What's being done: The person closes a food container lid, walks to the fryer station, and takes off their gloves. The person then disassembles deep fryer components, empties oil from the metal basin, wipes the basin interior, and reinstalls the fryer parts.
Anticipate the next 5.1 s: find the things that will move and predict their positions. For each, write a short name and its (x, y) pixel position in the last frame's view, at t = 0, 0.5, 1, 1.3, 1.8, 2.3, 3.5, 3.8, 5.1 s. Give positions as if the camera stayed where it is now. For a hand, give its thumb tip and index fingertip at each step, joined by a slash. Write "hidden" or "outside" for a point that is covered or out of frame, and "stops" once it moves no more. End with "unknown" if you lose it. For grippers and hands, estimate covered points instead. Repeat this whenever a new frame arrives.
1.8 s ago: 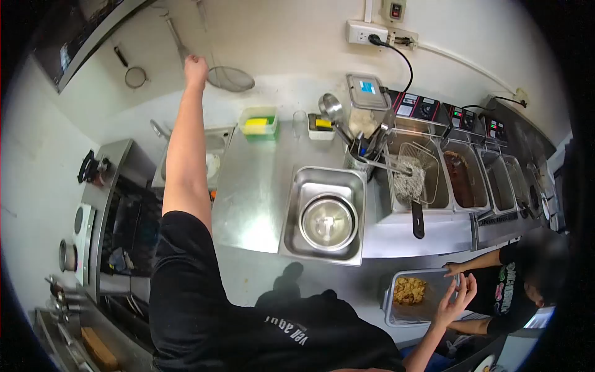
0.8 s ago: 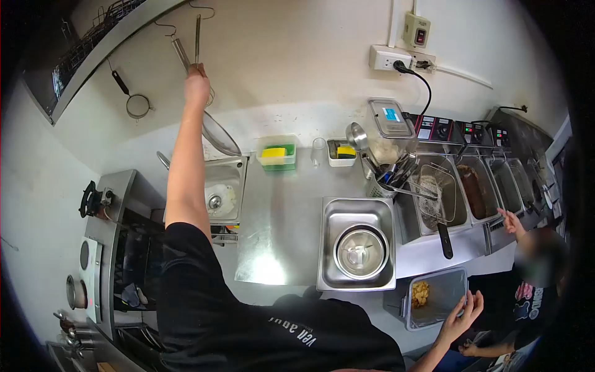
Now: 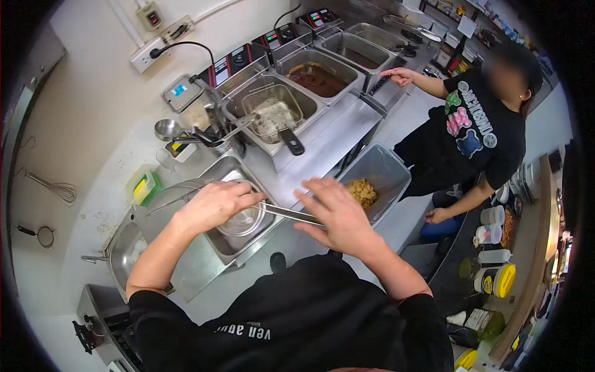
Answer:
long-handled round mesh skimmer: (191, 200) (252, 142) (402, 69) (379, 60) (334, 60) (326, 51) (317, 57) (324, 61) (324, 62)
left hand: (244, 203)/(261, 192) (341, 163)/(347, 144) (235, 125)/(228, 115) (212, 128)/(202, 119) (192, 144)/(177, 138) (199, 143)/(179, 140) (199, 163)/(174, 164) (195, 168)/(173, 169) (270, 133)/(255, 129)
right hand: (306, 221)/(306, 195) (376, 185)/(369, 169) (433, 141)/(432, 133) (426, 124)/(425, 114) (388, 90)/(385, 84) (386, 74)/(375, 61) (376, 58)/(364, 51) (374, 63)/(364, 58) (377, 63)/(368, 58)

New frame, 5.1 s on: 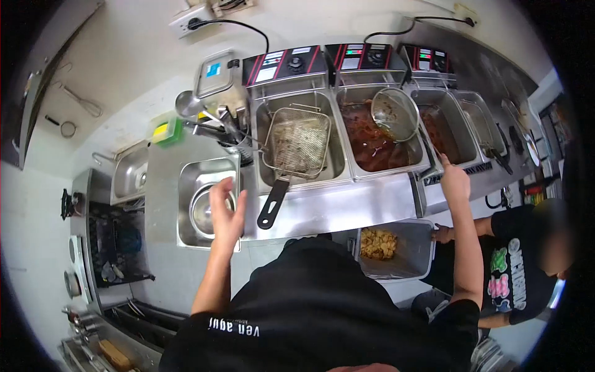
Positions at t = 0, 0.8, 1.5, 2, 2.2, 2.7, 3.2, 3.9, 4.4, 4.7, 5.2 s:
long-handled round mesh skimmer: (399, 118) (397, 122) (378, 138) (378, 147) (374, 152) (379, 132) (396, 116) (385, 145) (386, 149) (384, 126) (391, 112)
left hand: (243, 193)/(231, 180) (213, 206)/(199, 196) (208, 216)/(195, 206) (193, 202)/(184, 193) (192, 199)/(183, 189) (204, 202)/(193, 192) (337, 117)/(330, 88) (453, 320)/(459, 332) (335, 265)/(360, 252) (229, 208)/(235, 193) (217, 200)/(222, 195)
right hand: (450, 173)/(445, 157) (448, 171)/(445, 166) (431, 189)/(432, 186) (433, 208)/(437, 197) (437, 197)/(441, 191) (424, 167)/(432, 169) (450, 155)/(451, 146) (450, 175)/(452, 166) (443, 179)/(447, 180) (432, 162)/(435, 162) (450, 147)/(451, 136)

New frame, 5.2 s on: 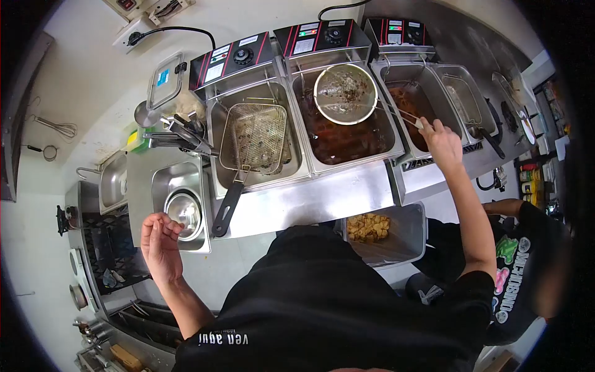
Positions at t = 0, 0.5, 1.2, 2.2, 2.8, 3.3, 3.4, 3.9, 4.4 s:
long-handled round mesh skimmer: (351, 96) (347, 133) (343, 140) (346, 99) (348, 132) (343, 141) (343, 138) (349, 105) (347, 108)
right hand: (425, 132)/(426, 119) (427, 157)/(427, 146) (422, 163)/(425, 161) (421, 128)/(420, 116) (430, 157)/(431, 148) (426, 168)/(426, 161) (421, 160)/(423, 154) (422, 147)/(424, 137) (424, 127)/(422, 115)

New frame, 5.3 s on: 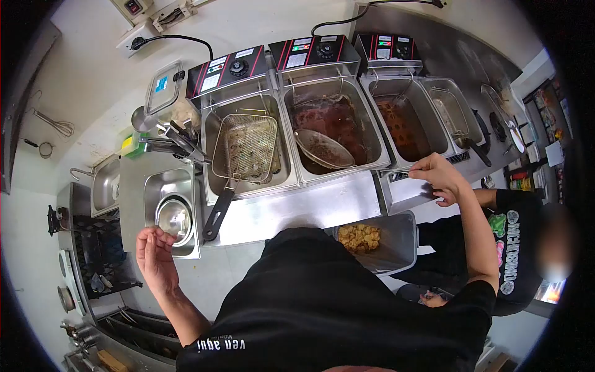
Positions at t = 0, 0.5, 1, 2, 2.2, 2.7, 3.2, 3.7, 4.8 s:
long-handled round mesh skimmer: (330, 152) (335, 122) (338, 109) (335, 144) (336, 150) (337, 122) (354, 112) (339, 144) (335, 125)
left hand: (148, 236)/(153, 231) (146, 243)/(150, 236) (157, 237)/(161, 231) (152, 224)/(158, 220) (152, 226)/(156, 221) (151, 233)/(156, 226) (193, 198)/(200, 191) (175, 212)/(181, 208) (164, 243)/(167, 235)
right hand: (412, 177)/(412, 172) (402, 160)/(404, 151) (410, 135)/(409, 125) (417, 173)/(418, 163) (414, 169)/(415, 166) (404, 161)/(406, 154) (414, 147)/(414, 137) (414, 167)/(413, 157) (402, 162)/(404, 154)

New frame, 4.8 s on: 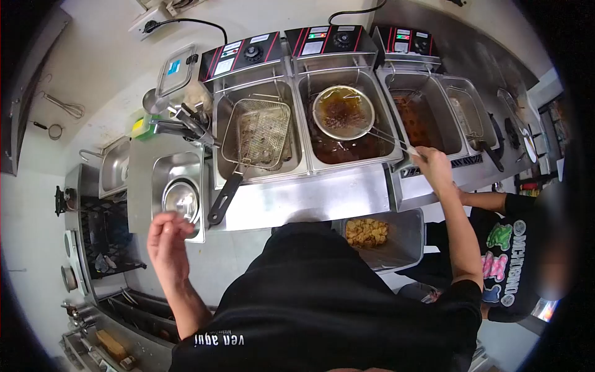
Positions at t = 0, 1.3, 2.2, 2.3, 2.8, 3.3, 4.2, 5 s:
long-handled round mesh skimmer: (349, 115) (348, 131) (340, 122) (340, 120) (338, 119) (337, 118) (359, 116) (466, 98)
perforated steel holder with utensils: (197, 132) (197, 132) (197, 132) (197, 132) (199, 140) (177, 139) (177, 134) (177, 134)
left hand: (167, 225)/(170, 217) (205, 280)/(196, 284) (146, 198)/(141, 189) (164, 186)/(158, 177) (194, 147)/(187, 144) (170, 149)/(163, 148) (150, 164)/(145, 156) (168, 185)/(162, 175)
right hand: (415, 158)/(418, 150) (425, 173)/(428, 165) (404, 183)/(410, 175) (403, 183)/(410, 176) (395, 190)/(404, 183) (395, 193)/(404, 186) (411, 193)/(415, 185) (488, 168)/(488, 165)

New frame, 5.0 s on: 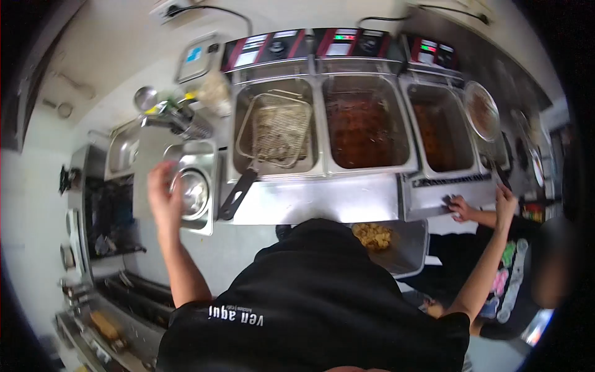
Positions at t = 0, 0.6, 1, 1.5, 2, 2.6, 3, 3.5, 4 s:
long-handled round mesh skimmer: (483, 116) (480, 132) (482, 137) (503, 146) hidden hidden hidden hidden hidden
wire fry basket with black handle: (274, 132) (266, 126) (269, 74) (494, 107) (492, 108) (482, 113) (482, 113) (493, 121) (491, 123)
left hand: (182, 176)/(176, 165) (224, 194)/(229, 193) (195, 181)/(206, 168) (480, 145)/(476, 153) (451, 161)/(450, 148) (255, 83)/(257, 76) (259, 86)/(261, 78) (261, 78)/(263, 72) (268, 66)/(264, 63)
right hand: (497, 188)/(498, 185) (491, 165)/(487, 167) (492, 171)/(490, 166) (501, 162)/(480, 160) (493, 129)/(486, 125) (474, 126)/(470, 127) (452, 107)/(450, 112) (507, 152)/(508, 147) (499, 172)/(502, 158)

